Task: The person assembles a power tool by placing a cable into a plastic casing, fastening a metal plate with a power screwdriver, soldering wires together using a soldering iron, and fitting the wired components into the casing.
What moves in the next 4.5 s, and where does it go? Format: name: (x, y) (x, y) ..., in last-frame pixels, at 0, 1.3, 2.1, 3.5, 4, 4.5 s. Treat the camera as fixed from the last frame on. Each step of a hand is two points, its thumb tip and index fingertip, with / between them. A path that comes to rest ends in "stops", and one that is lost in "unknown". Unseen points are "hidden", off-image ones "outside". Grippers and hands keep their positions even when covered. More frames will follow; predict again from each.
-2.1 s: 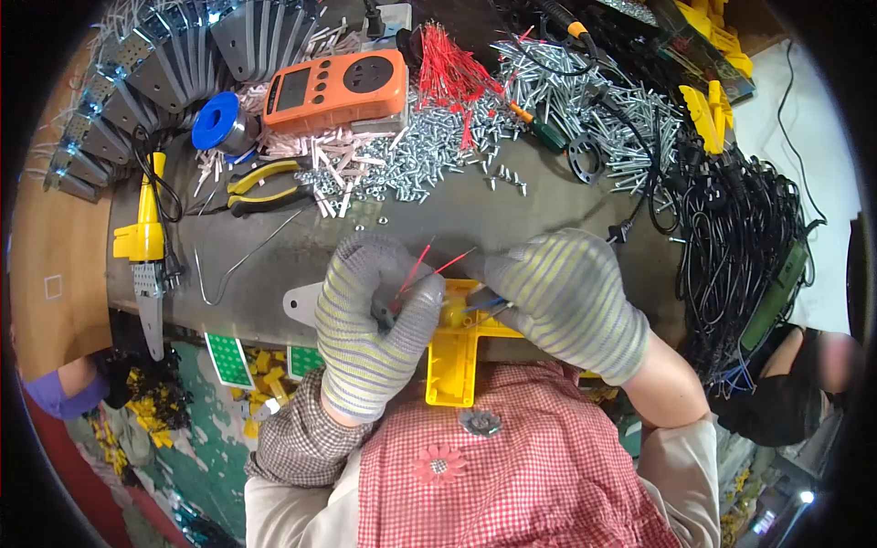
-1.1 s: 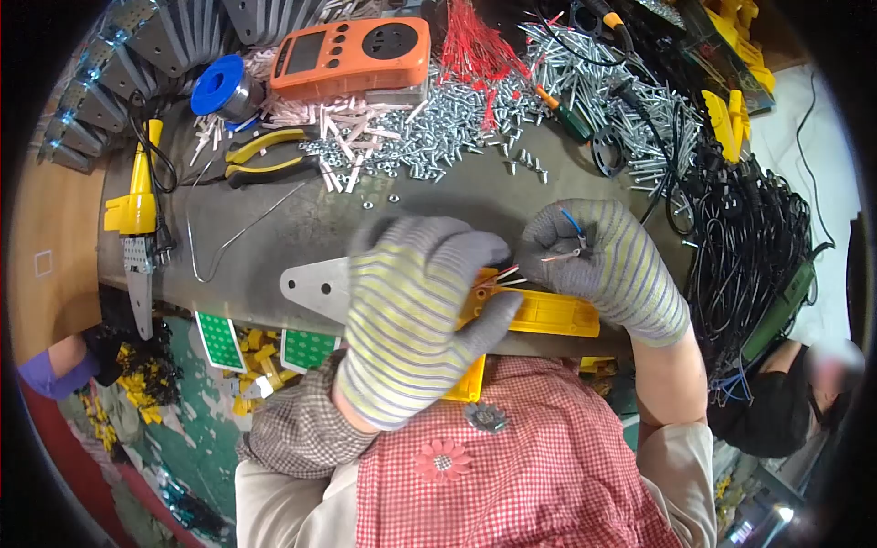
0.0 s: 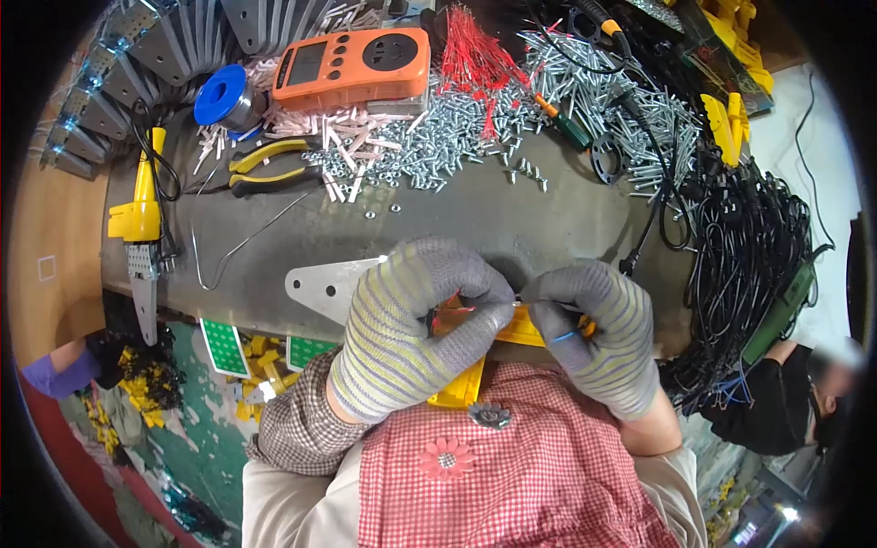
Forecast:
black power cable: (641, 244) (636, 247) (632, 237) (633, 229) stops
left hand: (494, 318)/(488, 305) (487, 310)/(491, 300) (485, 324)/(481, 302) (485, 316)/(487, 300) (487, 318)/(475, 292) (483, 318)/(480, 303)
right hand: (535, 314)/(545, 296) (533, 312)/(535, 287) (522, 313)/(529, 285) (549, 297)/(553, 290) (525, 317)/(530, 307) (559, 298)/(562, 287)

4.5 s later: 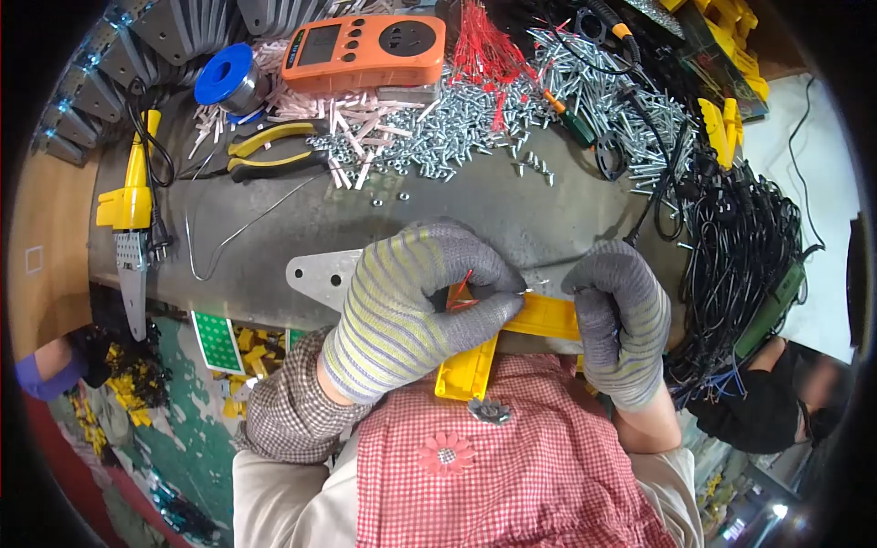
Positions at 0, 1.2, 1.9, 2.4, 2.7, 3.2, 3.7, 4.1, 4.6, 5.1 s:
red indicator wires: (463, 285) hidden (470, 272) (448, 288) (469, 287) (503, 333) (479, 298) (486, 293) (486, 301) (503, 272)
left hand: (499, 308)/(497, 292) (505, 297)/(510, 277) (496, 310)/(485, 286) (495, 308)/(492, 288) (492, 295)/(497, 275) (502, 316)/(503, 300) (500, 298)/(500, 291) (492, 318)/(490, 296) (499, 314)/(500, 302) (492, 295)/(486, 273)
right hand: (574, 288)/(578, 277) (534, 318)/(548, 311) (537, 311)/(538, 299) (568, 284)/(578, 266) (542, 297)/(550, 283) (550, 301)/(560, 291) (542, 305)/(554, 289) (535, 325)/(547, 297) (531, 324)/(540, 306) (549, 286)/(546, 275)

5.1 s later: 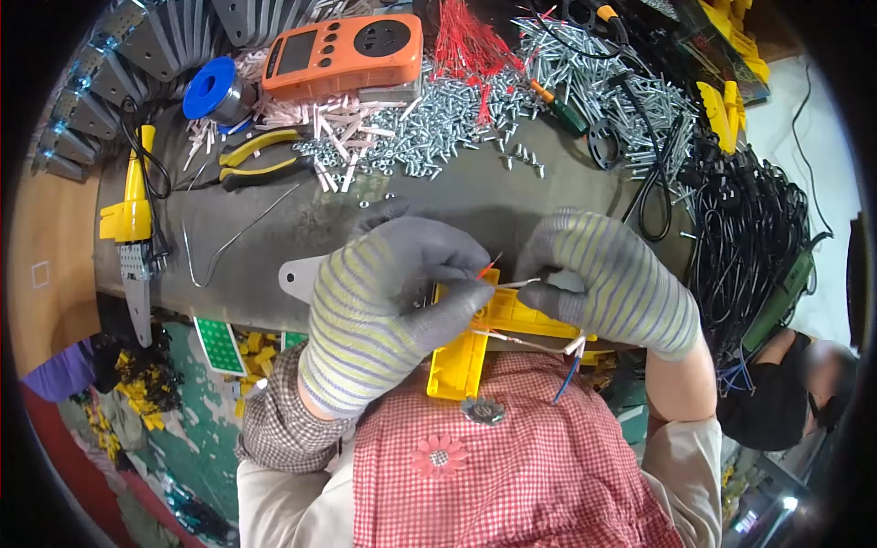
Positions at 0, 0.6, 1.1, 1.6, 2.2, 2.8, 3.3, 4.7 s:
red indicator wires: (484, 270) (524, 274) (522, 283) (473, 300) (478, 303) hidden hidden (471, 315)
black power cable: (633, 208) (633, 203) (633, 203) (595, 271) (627, 233) (628, 231) (640, 217) (625, 239)
black and orange soldering iron: (600, 10) (600, 10) (600, 10) (600, 10) (600, 10) (600, 10) (600, 10) (663, 178)
silver solder wire: (218, 253) (218, 253) (218, 253) (218, 253) (218, 253) (218, 253) (218, 253) (227, 286)
left hand: (474, 294)/(466, 272) (498, 280)/(492, 274) (500, 291)/(493, 281) (501, 303)/(500, 286) (492, 303)/(498, 286) (501, 314)/(502, 301) (494, 329)/(490, 307) (471, 306)/(483, 296)
right hand: (538, 282)/(535, 272) (562, 276)/(569, 257) (546, 287)/(539, 268) (584, 290)/(593, 277) (536, 313)/(546, 296) (534, 332)/(551, 322) (530, 329)/(537, 317) (706, 117)/(669, 108)

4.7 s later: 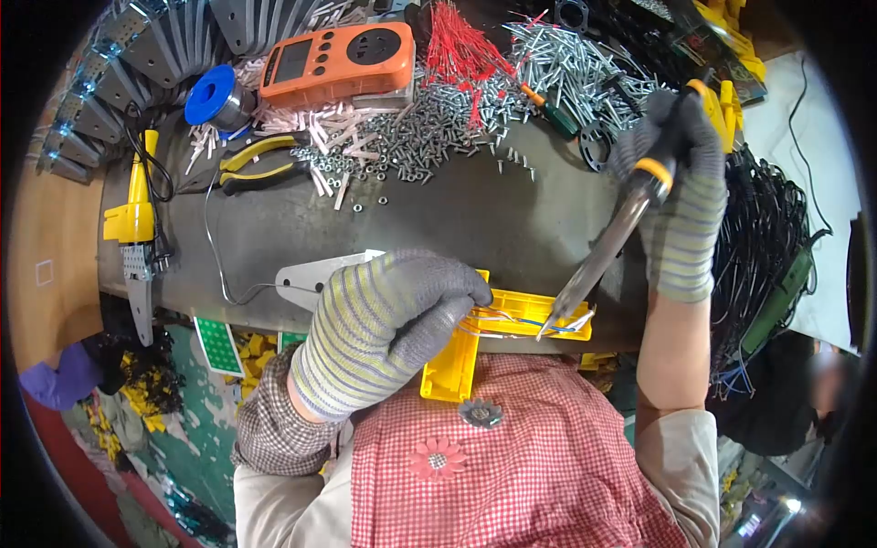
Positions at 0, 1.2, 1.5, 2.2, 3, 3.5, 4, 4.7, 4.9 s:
red indicator wires: (480, 314) (480, 314) (480, 314) (480, 314) (480, 314) (498, 310) (484, 301) hidden hidden
black power cable: (606, 236) (606, 236) (606, 236) (606, 236) (606, 236) (666, 212) (664, 218) (632, 214) (639, 217)
black and orange soldering iron: (650, 175) (666, 226) (662, 240) (693, 241) outside outside stops
silver solder wire: (225, 285) (214, 286) (213, 277) (179, 231) (208, 279) (224, 260) stops
left hand: (457, 305)/(469, 296) (454, 344)/(460, 334) (470, 343)/(470, 325) (394, 202)/(403, 188) (376, 158)/(377, 132) (478, 318)/(490, 300) (478, 317)/(482, 298) (474, 333)/(473, 311) (470, 323)/(471, 300)
right hand: (693, 113)/(656, 105) (727, 164)/(693, 141) (741, 172)/(702, 137) (762, 188)/(727, 157) (586, 41)/(596, 2) (587, 323)/(593, 306) (588, 318)/(597, 290) (522, 315)/(524, 296) (522, 334)/(527, 306)

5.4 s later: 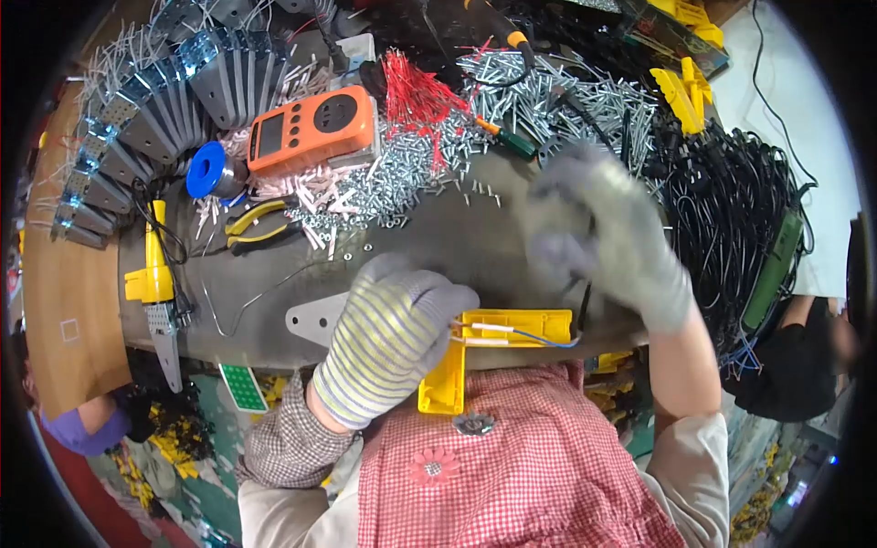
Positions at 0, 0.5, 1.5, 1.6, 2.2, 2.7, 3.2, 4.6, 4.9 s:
yellow plastic casing base: (466, 333) (466, 333) (466, 333) (466, 333) (466, 333) (466, 333) (466, 333) (434, 301) (441, 295)
metal heating plate with leads: (321, 319) (321, 319) (321, 319) (324, 320) (345, 326) (365, 332) (342, 319) (334, 327) (320, 325)
red indicator wires: hidden (455, 329) hidden hidden hidden (424, 314) hidden hidden hidden
black power cable: (585, 299) (585, 299) (585, 299) (585, 299) (585, 299) (585, 299) (624, 228) (610, 265) (616, 266)
green and orange screwdriver: (507, 138) (561, 160) hidden hidden hidden (524, 134) (527, 154) stops
left hand: (435, 321)/(459, 298) (436, 319)/(452, 298) (461, 309)/(474, 227) (534, 338)/(581, 243) (496, 348)/(537, 252) (381, 361)/(377, 280) (515, 378)/(517, 316) (444, 391)/(440, 375) (434, 377)/(423, 366)
right hand: (524, 265)/(528, 211) (559, 186)/(554, 145) (514, 341)/(513, 316) (517, 324)/(505, 305) (545, 314)/(520, 297) (551, 162)/(535, 144) (588, 320)/(605, 285) (475, 332)/(458, 311) (466, 336)/(459, 325)

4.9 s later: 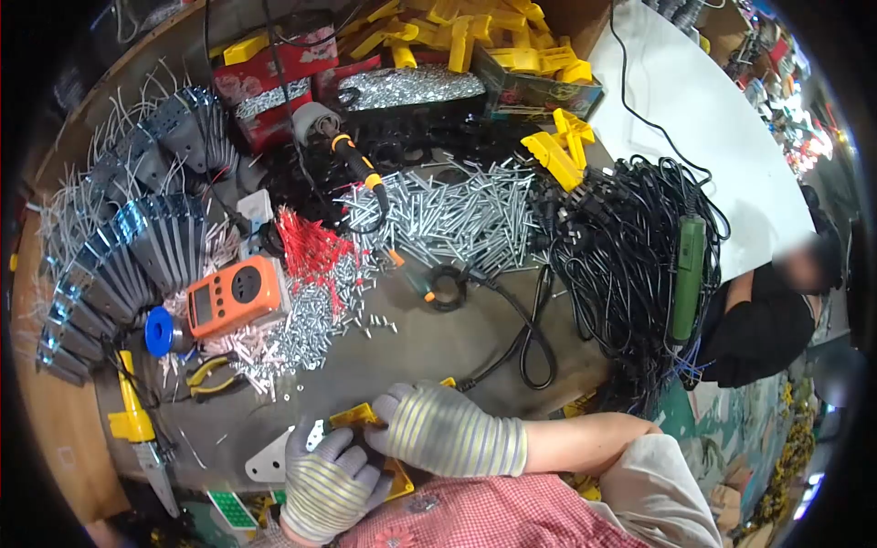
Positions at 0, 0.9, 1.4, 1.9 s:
yellow plastic casing base: (364, 416) (373, 431) (363, 436) (335, 456)
metal heating plate with leads: (279, 455) (274, 460) (274, 462) (253, 475)
yellow plastic casing cover: (554, 159) (439, 275) (509, 280) (372, 450)
left hand: (381, 479)/(368, 473) (380, 471)/(373, 466) (379, 473)/(373, 465) (387, 517)/(352, 474)
right hand: (393, 445)/(386, 436) (443, 267)/(450, 238) (461, 301)/(457, 272) (397, 429)/(377, 400)

